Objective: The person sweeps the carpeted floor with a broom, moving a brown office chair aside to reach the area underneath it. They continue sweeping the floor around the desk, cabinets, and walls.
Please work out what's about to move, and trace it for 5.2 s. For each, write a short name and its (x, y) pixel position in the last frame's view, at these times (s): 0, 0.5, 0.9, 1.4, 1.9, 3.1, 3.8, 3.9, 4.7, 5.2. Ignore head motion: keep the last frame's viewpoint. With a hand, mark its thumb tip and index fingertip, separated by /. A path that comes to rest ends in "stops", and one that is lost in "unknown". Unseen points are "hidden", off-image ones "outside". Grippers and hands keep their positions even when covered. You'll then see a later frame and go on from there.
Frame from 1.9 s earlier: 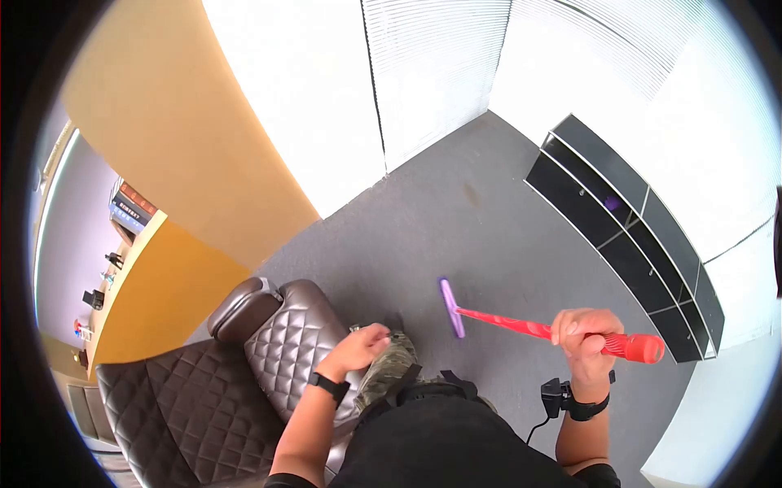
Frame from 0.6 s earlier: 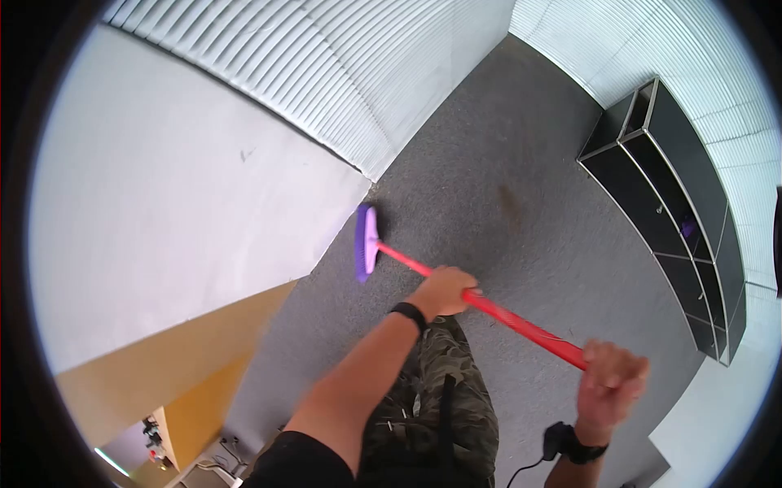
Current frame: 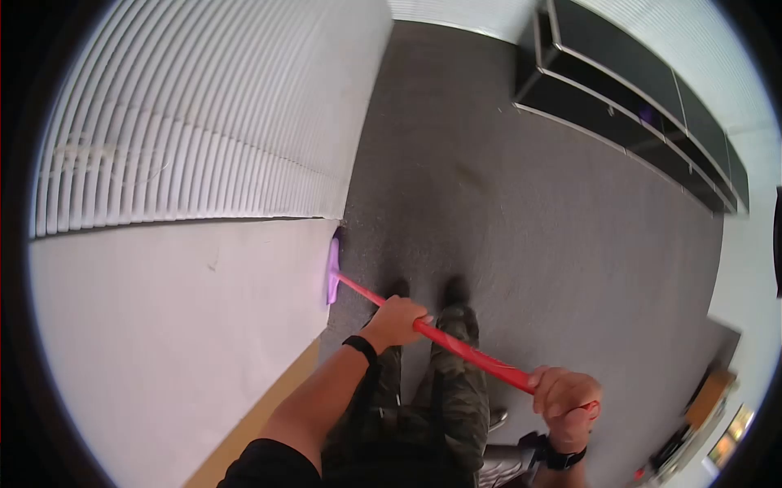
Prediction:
broom with red handle and purple head: (391, 307) (418, 348) (498, 365) (501, 363) (463, 340) (542, 354) (541, 368) (525, 372) (568, 405) (542, 400)
left hand: (433, 321)/(420, 324) (441, 361)/(433, 360) (497, 377)/(483, 373) (485, 352)/(470, 349) (447, 317)/(429, 315) (551, 384)/(535, 379) (529, 375)/(513, 371) (509, 373)/(492, 371) (542, 411)/(532, 406) (505, 372)/(494, 366)
right hand: (581, 420)/(562, 416) outside outside outside (545, 459)/(536, 455) outside outside outside outside (588, 481)/(576, 482)

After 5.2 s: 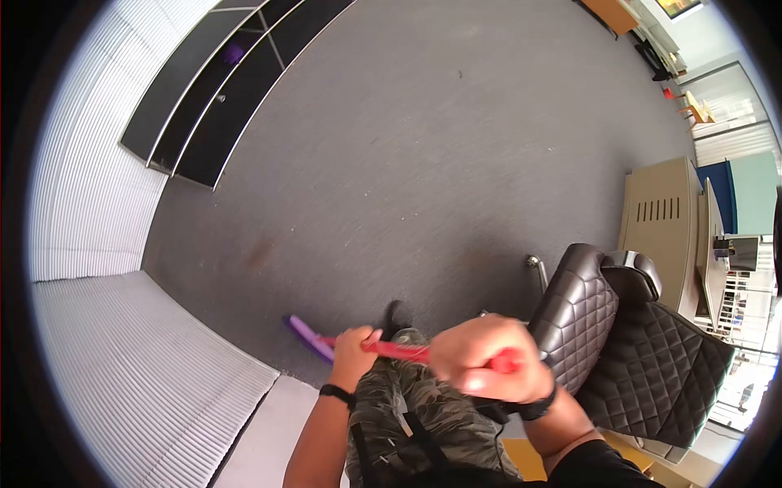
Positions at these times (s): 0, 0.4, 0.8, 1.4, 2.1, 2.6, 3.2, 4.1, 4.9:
broom with red handle and purple head: (360, 345) (513, 233) (428, 320) (475, 265) (514, 208) (302, 355) (242, 278) (184, 296) (133, 295)
left hand: (382, 330)/(369, 342) (526, 238)/(506, 249) (430, 318)/(416, 329) (510, 274)/(493, 286) (551, 220)/(532, 230) (326, 343)/(316, 353) (325, 269)/(310, 287) (258, 292)/(250, 307) (207, 279)/(202, 296)
right hand: (462, 391)/(478, 388) (724, 423)/(712, 398) (594, 327)/(579, 342) (723, 370)/(707, 362) (735, 382)/(724, 357) (371, 374)/(384, 374) outside/(527, 432) (139, 235)/(172, 234) unknown

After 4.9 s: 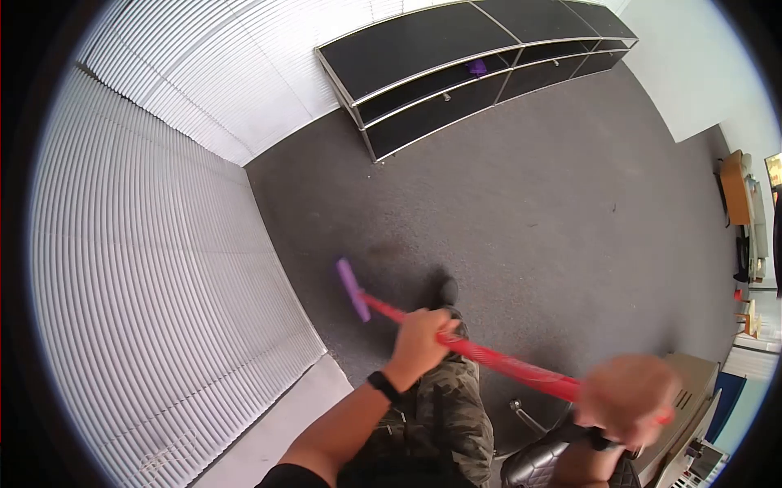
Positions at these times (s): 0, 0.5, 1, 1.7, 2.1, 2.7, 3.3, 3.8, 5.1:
broom with red handle and purple head: (418, 326) (352, 221) (358, 190) (425, 148) (347, 122) (258, 75) (280, 59) (328, 56) (351, 121)
left hand: (456, 323)/(439, 332) (366, 241)/(353, 249) (378, 229)/(365, 237) (463, 202)/(448, 203) (361, 172)/(345, 175) (276, 110)/(267, 115) (312, 89)/(303, 92) (352, 100)/(342, 101) (350, 175)/(344, 168)
right hand: (614, 438)/(615, 432) (422, 237)/(440, 244) (471, 163)/(484, 171) (662, 179)/(652, 177) (445, 97)/(449, 120) (273, 18)/(275, 22) outside (354, 9)/(359, 22) (341, 142)/(342, 156)

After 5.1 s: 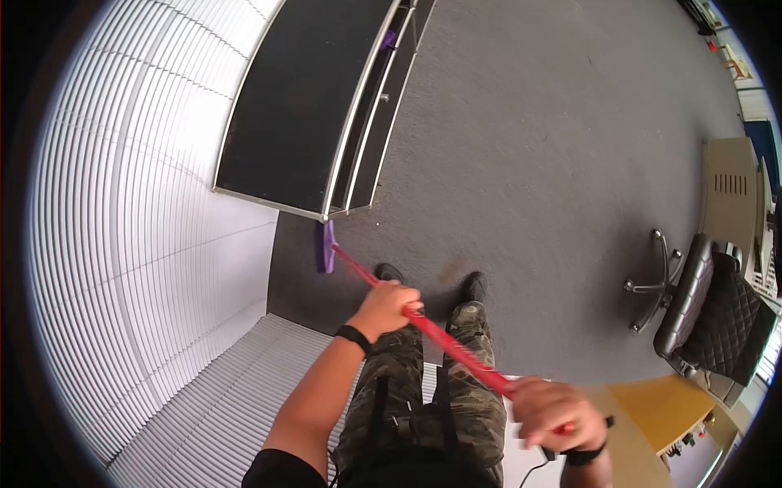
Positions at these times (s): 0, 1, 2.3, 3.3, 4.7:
broom with red handle and purple head: (391, 296) (564, 284) (617, 259) (611, 278) (690, 256)
left hand: (420, 308)/(408, 308) (549, 293)/(539, 294) (588, 261)/(575, 266) (571, 277)/(559, 282) (673, 269)/(663, 271)
right hand: (529, 447)/(535, 447) (694, 397)/(686, 395) (744, 345)/(740, 341) (738, 321)/(726, 322) unknown

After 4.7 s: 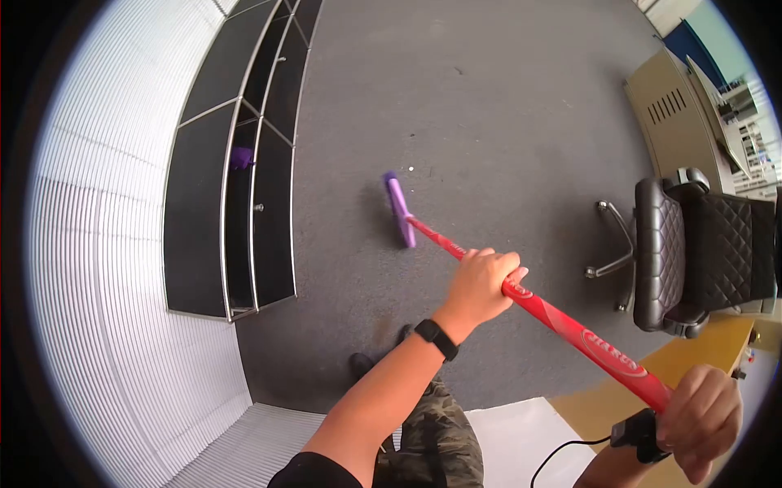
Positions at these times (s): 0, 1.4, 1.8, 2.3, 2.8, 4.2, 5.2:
broom with red handle and purple head: (474, 262) (396, 136) (461, 72) (516, 103) (601, 124) (562, 31) (640, 91)
left hand: (522, 271)/(501, 281) (441, 176)/(433, 184) (511, 96)/(504, 101) (516, 135)/(512, 141) (593, 135)/(592, 137) (558, 66)/(557, 65) (618, 115)/(619, 113)
right hand: (694, 452)/(691, 435) (501, 2)/(517, 24) outside (623, 41)/(625, 46) (719, 70)/(714, 76) (662, 5)/(659, 10) unknown

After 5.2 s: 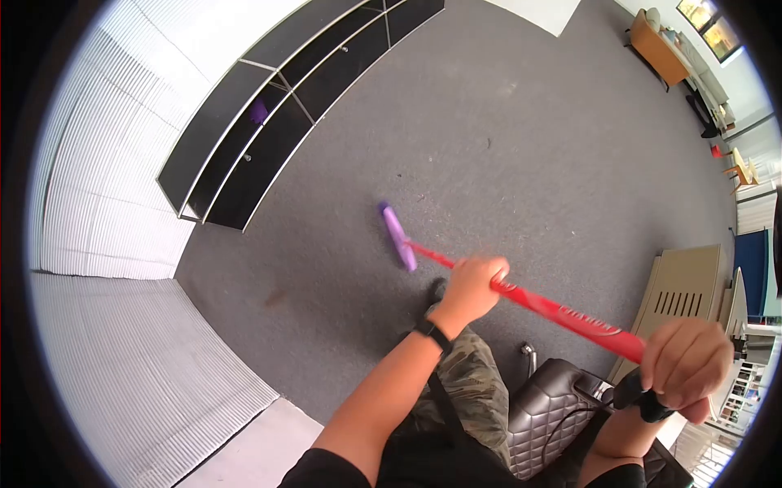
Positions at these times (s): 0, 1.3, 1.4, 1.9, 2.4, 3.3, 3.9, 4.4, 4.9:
broom with red handle and purple head: (464, 271) (454, 205) (478, 182) (539, 121) (529, 139) (494, 149) (498, 137) (544, 103) (435, 75)
left hand: (493, 279)/(494, 278) (434, 244)/(436, 241) (459, 224)/(459, 220) (538, 172)/(544, 167) (520, 186)/(521, 185) (468, 192)/(466, 189) (468, 183)/(470, 181) (542, 151)/(543, 151) (425, 135)/(428, 131)
right hand: (695, 419)/(674, 396) (545, 171)/(546, 182) (572, 153)/(573, 161) (693, 123)/(685, 130) (645, 130)/(642, 143) (585, 139)/(584, 144) (605, 142)/(604, 151) (651, 96)/(655, 105) (545, 36)/(543, 44)

